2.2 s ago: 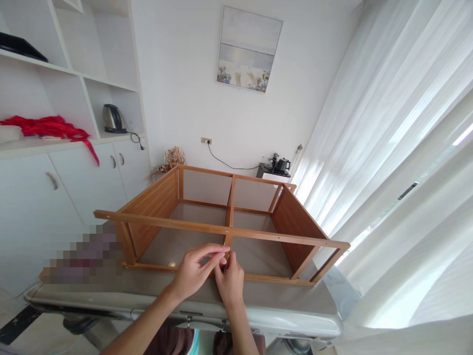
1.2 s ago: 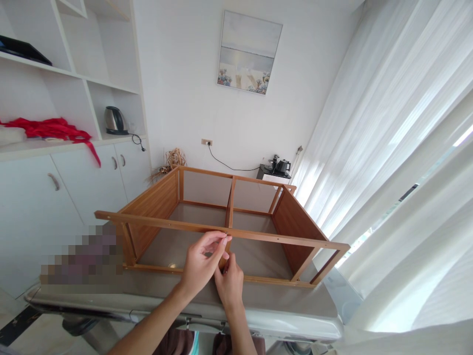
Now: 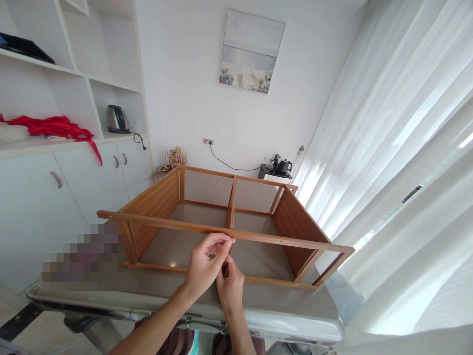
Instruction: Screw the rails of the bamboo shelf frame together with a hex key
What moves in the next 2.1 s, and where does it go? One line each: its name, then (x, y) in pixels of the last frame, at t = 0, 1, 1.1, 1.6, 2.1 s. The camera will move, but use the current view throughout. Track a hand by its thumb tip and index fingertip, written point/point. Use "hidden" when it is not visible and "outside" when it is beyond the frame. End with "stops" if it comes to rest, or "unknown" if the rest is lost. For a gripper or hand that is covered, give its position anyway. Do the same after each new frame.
right hand: (221, 264)/(220, 263) (221, 263)/(222, 275) stops

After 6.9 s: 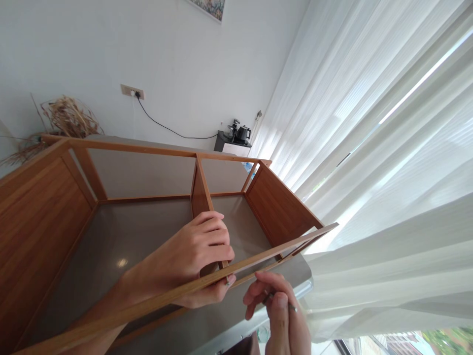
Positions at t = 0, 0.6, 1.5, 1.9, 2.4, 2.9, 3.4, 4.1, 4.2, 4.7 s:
metal hex key: (285, 303) (267, 331) (234, 300) (231, 289) (230, 287) (233, 290) stops
right hand: (283, 292)/(260, 280) (251, 309)/(233, 303) (246, 306)/(238, 304) (240, 313)/(234, 297) (249, 331)/(231, 298) (231, 303)/(232, 296) (226, 305)/(223, 310) (236, 310)/(231, 301) (237, 307)/(230, 294) (240, 306)/(235, 308)

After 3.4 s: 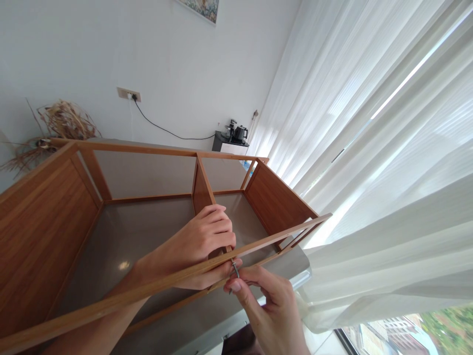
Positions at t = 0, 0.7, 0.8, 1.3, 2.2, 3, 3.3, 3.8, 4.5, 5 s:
right hand: (231, 282)/(229, 288) (241, 286)/(236, 277) (241, 284)/(234, 272) (244, 281)/(240, 283) (245, 287)/(237, 284) (259, 289)/(242, 275) (256, 288)/(242, 275) (225, 292)/(221, 293) (248, 284)/(238, 279) (225, 289)/(220, 292)

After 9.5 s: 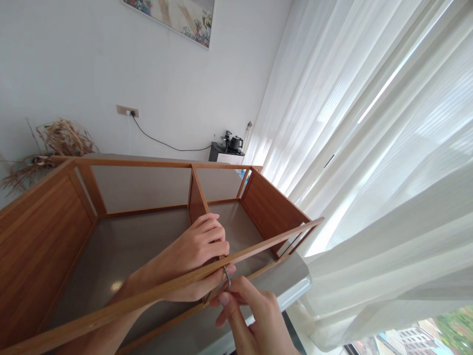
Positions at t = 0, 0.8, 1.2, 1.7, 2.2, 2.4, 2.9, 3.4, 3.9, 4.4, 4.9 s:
metal hex key: (228, 279) (228, 283) (230, 277) (230, 279) (228, 277) (222, 286) (230, 279) (229, 279) (229, 279) (236, 285) (228, 280)
right hand: (223, 297)/(219, 304) (232, 297)/(224, 299) (249, 286)/(234, 280) (252, 286)/(238, 279) (216, 296)/(208, 307) (212, 309)/(208, 315) (238, 289)/(229, 286) (230, 294)/(221, 292) (228, 300)/(223, 310) (237, 302)/(231, 307) (237, 292)/(226, 287)

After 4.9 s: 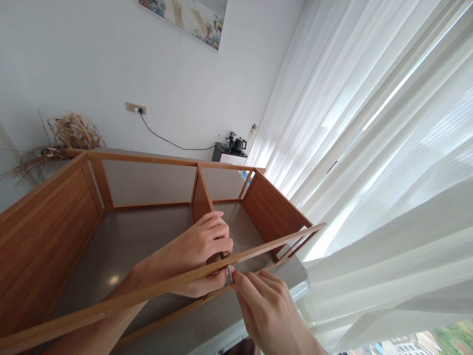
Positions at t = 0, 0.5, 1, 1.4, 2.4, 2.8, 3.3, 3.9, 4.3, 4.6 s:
left hand: (226, 266)/(222, 266) (218, 264)/(220, 264) (222, 261)/(223, 260) (222, 261)/(224, 258) (223, 260)/(227, 256) stops
right hand: (238, 288)/(228, 282) (238, 287)/(236, 299) (239, 288)/(237, 300) (240, 286)/(234, 292) (247, 283)/(237, 286) (247, 285)/(235, 285) (228, 292)/(223, 299) (238, 287)/(233, 294) (247, 283)/(239, 291) (252, 280)/(243, 285)

